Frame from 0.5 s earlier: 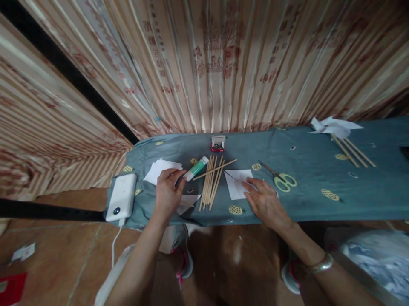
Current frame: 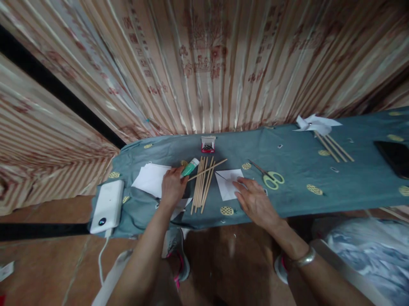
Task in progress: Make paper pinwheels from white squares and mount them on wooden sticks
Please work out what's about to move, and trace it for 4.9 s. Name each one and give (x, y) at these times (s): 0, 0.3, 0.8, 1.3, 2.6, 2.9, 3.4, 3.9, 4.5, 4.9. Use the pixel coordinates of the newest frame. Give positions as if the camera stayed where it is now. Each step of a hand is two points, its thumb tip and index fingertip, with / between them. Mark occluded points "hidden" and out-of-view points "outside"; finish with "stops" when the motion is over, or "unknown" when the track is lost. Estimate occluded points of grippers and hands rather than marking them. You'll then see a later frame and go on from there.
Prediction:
green and white glue stick: (189, 168) (180, 160) (237, 194) (259, 177) (270, 172) (265, 172) (267, 172) (259, 171) (264, 169) (249, 170)
white glue stick cap: (193, 189) (203, 196) (224, 210) (196, 185) (189, 173) stops
wooden stick: (208, 169) (208, 169) (208, 169) (208, 169) (225, 170) (223, 175) (210, 181) hidden hidden hidden
left hand: (186, 175)/(185, 168) (181, 167)/(178, 161) (235, 196)/(238, 197) (208, 182)/(206, 181) (224, 195)/(228, 187) (213, 191)/(216, 186) (209, 185)/(208, 181) (240, 207)/(239, 188) stops
right hand: (237, 192)/(233, 183) (238, 191)/(233, 181) (238, 195)/(231, 191) (261, 170)/(257, 177) (265, 163)/(265, 169) (260, 164)/(261, 169) (262, 164)/(263, 168) (257, 166)/(259, 166) (251, 167)/(253, 168) (233, 176)/(238, 172)

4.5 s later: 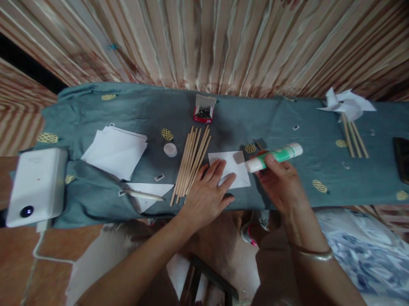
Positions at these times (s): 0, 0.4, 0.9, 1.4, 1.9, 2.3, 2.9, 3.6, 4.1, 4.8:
green and white glue stick: (274, 158) (252, 156) (245, 155) (242, 155) (240, 158) (247, 158) (243, 155) (246, 160) (244, 157) (247, 158)
right hand: (264, 155)/(264, 156) (234, 163)/(240, 157) (228, 164)/(239, 161) (226, 164)/(235, 161) (225, 169)/(234, 167) (230, 169)/(239, 165) (225, 166)/(235, 161) (228, 171)/(239, 167) (226, 167)/(236, 162) (229, 169)/(240, 165)

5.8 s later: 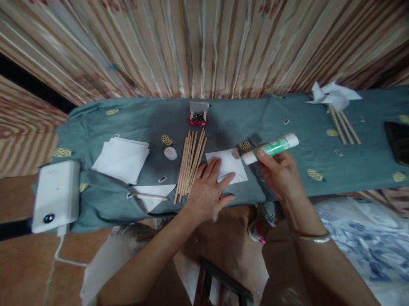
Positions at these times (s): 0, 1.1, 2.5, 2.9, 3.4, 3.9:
green and white glue stick: (270, 149) (282, 157) (241, 166) (224, 172) (166, 146) (167, 151)
white glue stick cap: (170, 153) (169, 153) (215, 172) (200, 181) (151, 156) (153, 161)
left hand: (233, 197)/(233, 174) (170, 155)/(172, 145) (217, 180)/(213, 165) (218, 185)/(215, 170) (162, 153)/(158, 145) (219, 190)/(221, 178)
right hand: (256, 151)/(258, 152) (288, 156)/(286, 158) (241, 170)/(243, 165) (226, 178)/(227, 170) (243, 180)/(236, 174) (235, 187)/(229, 174)

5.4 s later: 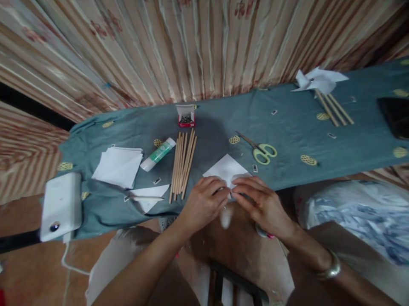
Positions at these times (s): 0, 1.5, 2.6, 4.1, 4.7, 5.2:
left hand: (229, 196)/(231, 193) (230, 197)/(234, 191) (230, 196)/(235, 191) (226, 195)/(229, 193) (214, 185)/(220, 184) (208, 175)/(212, 167)
right hand: (236, 194)/(232, 193) (237, 181)/(235, 184) (237, 181)/(234, 182) (246, 182)/(235, 172) (250, 177)/(244, 164) (249, 177)/(242, 162)

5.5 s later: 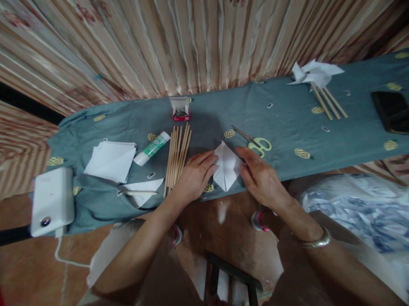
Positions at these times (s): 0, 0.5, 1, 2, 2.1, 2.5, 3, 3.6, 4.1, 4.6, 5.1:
left hand: (216, 166)/(219, 158) (212, 170)/(217, 165) (214, 176)/(224, 167) (218, 191)/(226, 183) (219, 191)/(226, 183) (220, 191)/(226, 183) (220, 191)/(226, 183) (220, 191)/(227, 184) (210, 186)/(217, 180) (216, 191)/(217, 184) (212, 186)/(215, 183)
right hand: (243, 167)/(235, 151) (225, 194)/(222, 185) (228, 184)/(225, 187) (229, 177)/(228, 181) (229, 177)/(228, 181) (229, 177)/(228, 182) (229, 177)/(228, 181) (229, 179)/(219, 175) (226, 179)/(215, 175) (235, 172)/(225, 166) (235, 166)/(231, 148)

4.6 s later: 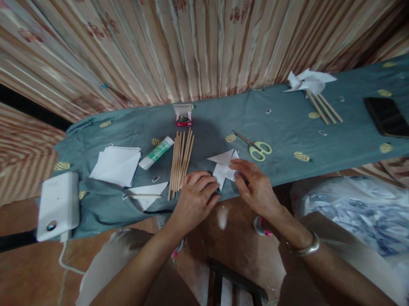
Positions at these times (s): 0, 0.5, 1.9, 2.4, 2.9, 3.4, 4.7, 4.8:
left hand: (219, 194)/(221, 187) (216, 189)/(218, 186) (220, 192)/(225, 187) (218, 193)/(227, 185) (221, 199)/(228, 191) stops
right hand: (237, 175)/(228, 169) (238, 169)/(233, 152) (230, 188)/(228, 190) (230, 182)/(228, 186) (229, 181)/(227, 184) (228, 180)/(226, 183) (228, 179)/(225, 179) (228, 180)/(225, 179)

